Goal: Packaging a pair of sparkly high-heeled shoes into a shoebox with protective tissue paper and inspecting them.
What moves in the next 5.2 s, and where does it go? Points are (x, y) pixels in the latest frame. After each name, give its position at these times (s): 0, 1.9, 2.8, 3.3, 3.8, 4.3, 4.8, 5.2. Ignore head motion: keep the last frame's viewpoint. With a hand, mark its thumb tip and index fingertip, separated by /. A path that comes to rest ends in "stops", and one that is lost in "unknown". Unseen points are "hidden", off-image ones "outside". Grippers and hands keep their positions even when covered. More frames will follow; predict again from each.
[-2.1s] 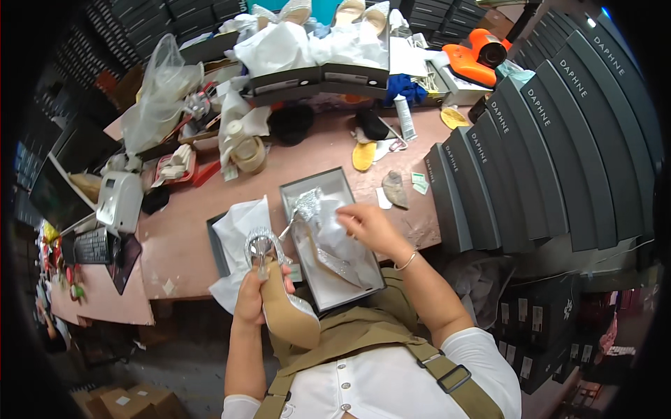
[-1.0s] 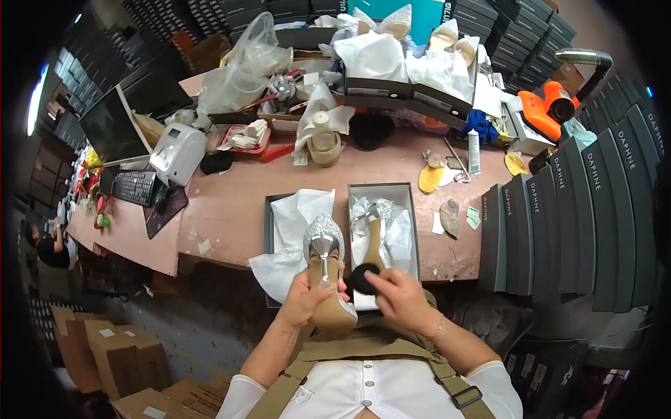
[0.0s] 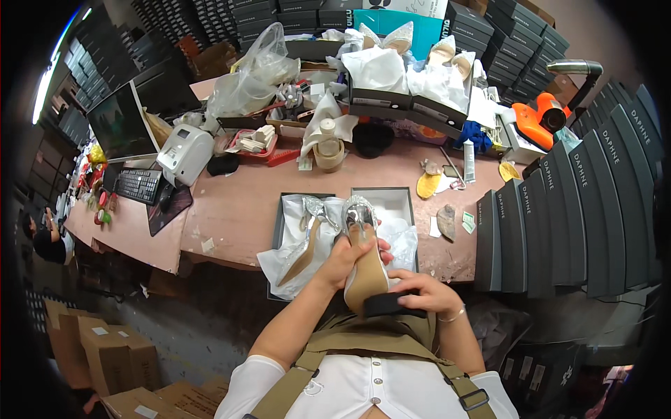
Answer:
sparkly silver high-heeled shoe: (364, 257) hidden (367, 234) stops
black oval sponge: (392, 305) (464, 204) stops
translucent white wrapping sheet: hidden (347, 211) (269, 262) (306, 247) (329, 271) (353, 280) (363, 284) (370, 290)
translucent white wrapping sheet: (402, 243) (375, 262) (470, 200) (396, 234) stops
left hand: (368, 241)/(377, 227) (340, 223)/(343, 213) (241, 240)/(251, 235) (277, 228)/(283, 221) (271, 241)/(263, 233) (271, 258)/(269, 256) (277, 256)/(278, 249) (290, 279)/(298, 266)
right hand: (405, 298)/(394, 291) (402, 279)/(388, 262) (470, 210)/(469, 201) (374, 235)/(373, 223) (397, 278)/(402, 272) (437, 274)/(442, 271) (446, 266)/(451, 276) (440, 286)/(443, 266)

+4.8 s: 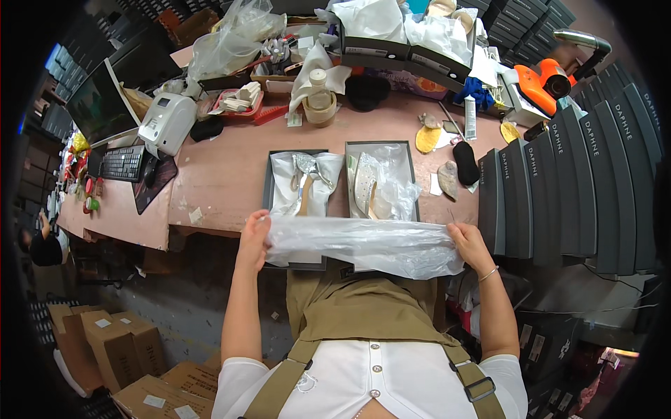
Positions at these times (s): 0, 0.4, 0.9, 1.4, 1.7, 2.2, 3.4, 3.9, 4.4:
translucent white wrapping sheet: (362, 246) (369, 253) (363, 252) (363, 242) (364, 246) (363, 252) (336, 217) (359, 218) (397, 193)
left hand: (268, 221)/(269, 213) (283, 244)/(291, 230) (283, 236)/(282, 225) (275, 226)/(276, 221) (272, 222)/(274, 220) (272, 224)/(275, 227) (257, 215)/(239, 183) (341, 220)/(342, 204) (295, 210)/(287, 194)
right hand: (448, 227)/(454, 237) (443, 248)/(446, 227) (447, 242)/(446, 239) (457, 240)/(453, 224) (461, 235)/(459, 233) (476, 264)/(475, 261) (353, 243)/(350, 233) (378, 242)/(372, 231) (410, 223)/(408, 212)

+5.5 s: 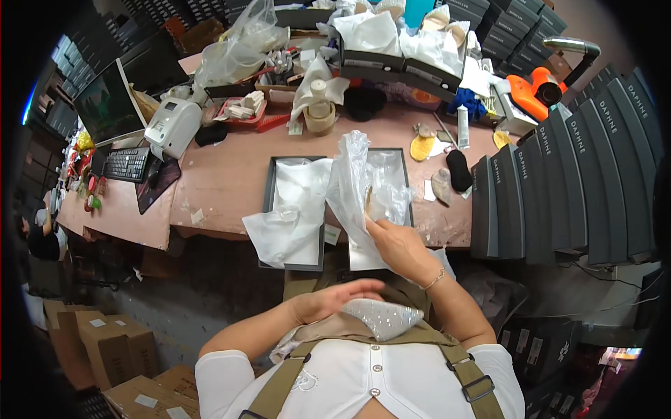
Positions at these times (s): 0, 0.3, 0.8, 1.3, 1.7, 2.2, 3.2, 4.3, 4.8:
sparkly silver high-heeled shoe: (351, 325) (349, 315) (356, 313) (355, 310) (357, 307) (344, 285) (337, 289) (337, 291) (336, 278)
translucent white wrapping sheet: (359, 204) (353, 227) (350, 239) (329, 243) (327, 242) (338, 238) (333, 247) (384, 263) (366, 259)
left hand: (342, 295)/(374, 279) (354, 264)/(361, 264) (336, 254)/(347, 241) (312, 253)/(316, 233) (347, 276)/(353, 257) (345, 272)/(349, 250) (341, 273)/(346, 256) (347, 269)/(350, 239) (336, 262)/(331, 231)
right hand: (379, 239)/(364, 222) (378, 269)/(364, 242) (378, 270)/(363, 247) (386, 259)/(384, 251) (396, 279)/(396, 264) (395, 267)/(397, 266) (380, 252)/(364, 221) (350, 295)/(353, 288) (393, 240)/(399, 241)

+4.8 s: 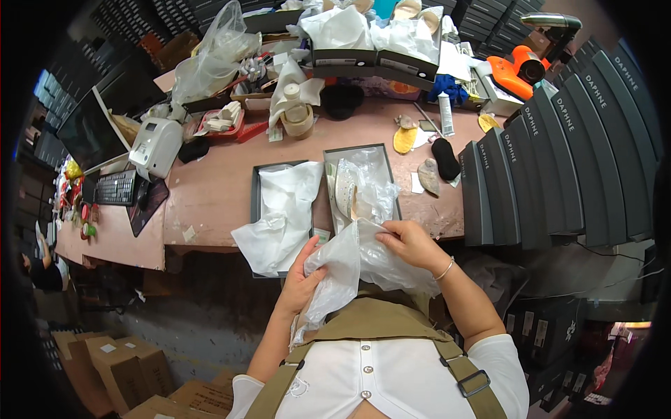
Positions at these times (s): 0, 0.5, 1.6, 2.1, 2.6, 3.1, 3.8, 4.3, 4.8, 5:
sparkly silver high-heeled shoe: (327, 283) (322, 264) (330, 268) (354, 272) (356, 260) (294, 239) (273, 197) stops
translucent white wrapping sheet: (354, 262) (327, 222) (321, 229) (314, 204) (317, 198) (283, 193) (287, 174) stops
translucent white wrapping sheet: (377, 191) (377, 191) (377, 191) (377, 191) (377, 191) (377, 191) (369, 215) (343, 251) (351, 253) (353, 254)
left hand: (326, 267)/(318, 236) (319, 234)/(302, 207) (319, 249)/(307, 218) (325, 224)/(326, 216) (324, 212)/(309, 185) (284, 218)/(274, 193) (330, 187)/(352, 183) (278, 238)/(275, 233) (277, 257)/(280, 246) (277, 257)/(281, 250)
right hand: (380, 239)/(387, 239) (330, 222)/(337, 220) (335, 248)/(334, 215) (339, 235)/(344, 203) (340, 240)/(352, 206) (351, 245)/(355, 212) (399, 247)/(402, 242) (416, 247)/(421, 244) (429, 235)/(428, 229) (432, 237)/(431, 229)

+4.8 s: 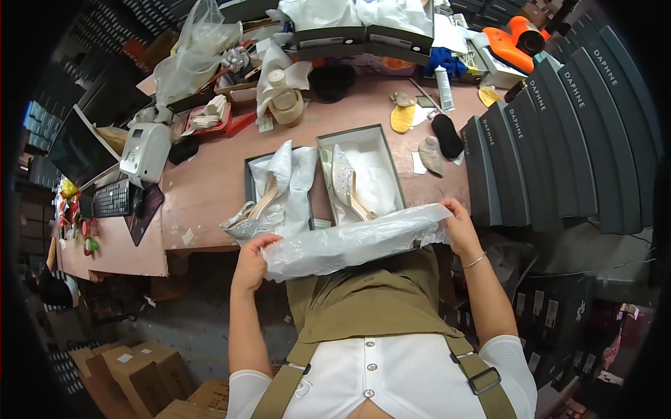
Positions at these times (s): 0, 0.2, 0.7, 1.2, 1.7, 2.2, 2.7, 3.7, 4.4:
sparkly silver high-heeled shoe: (348, 189) (348, 189) (348, 189) (348, 189) (348, 189) (348, 189) (357, 203) (377, 309) (363, 293)
translucent white wrapping sheet: (354, 242) (356, 243) (354, 243) (329, 253) (354, 240) (397, 188) (417, 155) (342, 230) (330, 241)
left hand: (278, 252)/(280, 241) (278, 252)/(282, 245) (265, 238)/(271, 237) (250, 242)/(265, 222) (255, 234)/(275, 213) (354, 222)/(348, 208) (352, 205)/(357, 200) (321, 248)/(323, 227) (361, 283)/(363, 250)
right hand: (435, 218)/(433, 212) (439, 220)/(437, 212) (456, 227)/(453, 223) (374, 266)/(361, 236) (437, 233)/(438, 213) (427, 212)/(421, 204) (438, 173)/(433, 152) (388, 258)/(371, 236) (405, 263)/(395, 254)

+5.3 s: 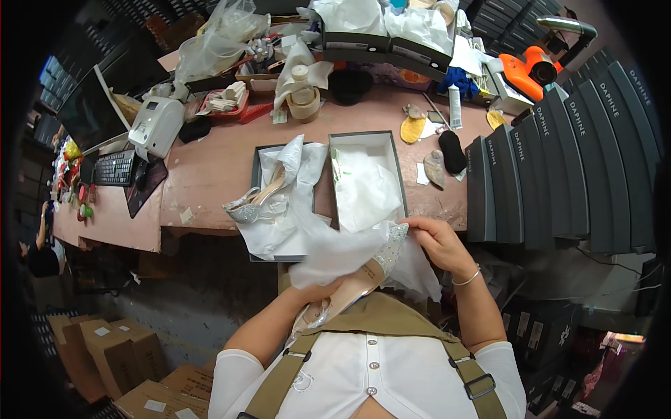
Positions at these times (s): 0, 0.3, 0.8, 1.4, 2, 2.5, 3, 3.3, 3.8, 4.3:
sparkly silver high-heeled shoe: (354, 281) (365, 298) (358, 283) (337, 307) (350, 291) (353, 278) (327, 271) (320, 262) (341, 268) (309, 241)
translucent white wrapping sheet: (351, 251) (345, 265) (366, 265) (384, 251) (371, 247) (353, 216) (349, 225) (337, 214) (337, 208) (316, 189)
left hand: (367, 263)/(373, 235) (355, 270)/(368, 247) (356, 268)/(362, 236) (346, 259)/(350, 231) (350, 257)/(349, 232) (343, 227)/(329, 204) (348, 236)/(333, 203) (337, 233)/(326, 203) (342, 231)/(326, 202) (320, 205)/(314, 188)
right hand: (414, 232)/(400, 221) (369, 259)/(361, 247) (401, 243)/(395, 230) (374, 291)/(374, 286) (395, 232)/(399, 217) (334, 236)/(336, 232) (357, 264)/(354, 243) (357, 258)/(349, 237) (354, 225)/(353, 202) (350, 249)/(329, 233)

